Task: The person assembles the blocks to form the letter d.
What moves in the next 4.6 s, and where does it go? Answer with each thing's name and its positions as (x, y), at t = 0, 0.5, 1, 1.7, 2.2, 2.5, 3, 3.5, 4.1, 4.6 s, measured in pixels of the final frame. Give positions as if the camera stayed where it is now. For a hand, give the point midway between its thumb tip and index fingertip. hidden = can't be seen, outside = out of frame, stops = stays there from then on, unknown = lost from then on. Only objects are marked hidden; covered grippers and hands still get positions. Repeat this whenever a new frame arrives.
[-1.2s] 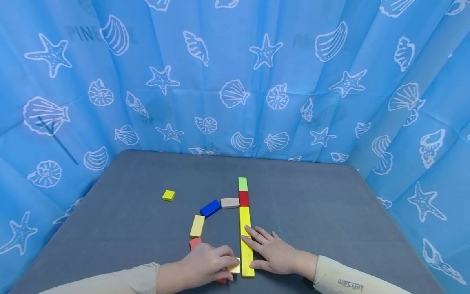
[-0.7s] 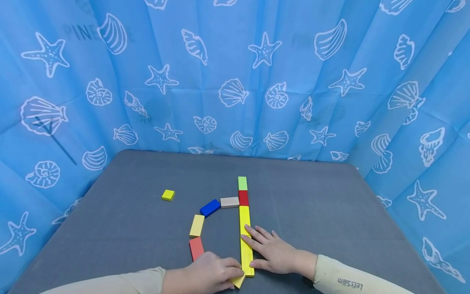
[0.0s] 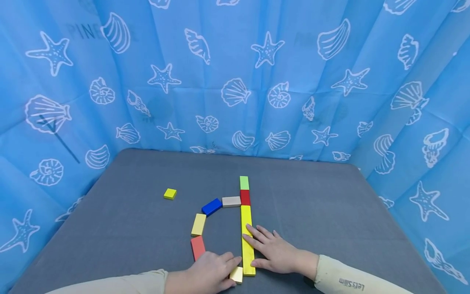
small yellow square block: (170, 194) (170, 194) (170, 194) (170, 194) (170, 194) (171, 194) (168, 199) (183, 221) (212, 251) (232, 263)
left hand: (245, 275) (244, 282) (243, 278) (191, 214) (176, 198) (175, 198) (173, 200) (187, 223) (215, 255) (236, 269)

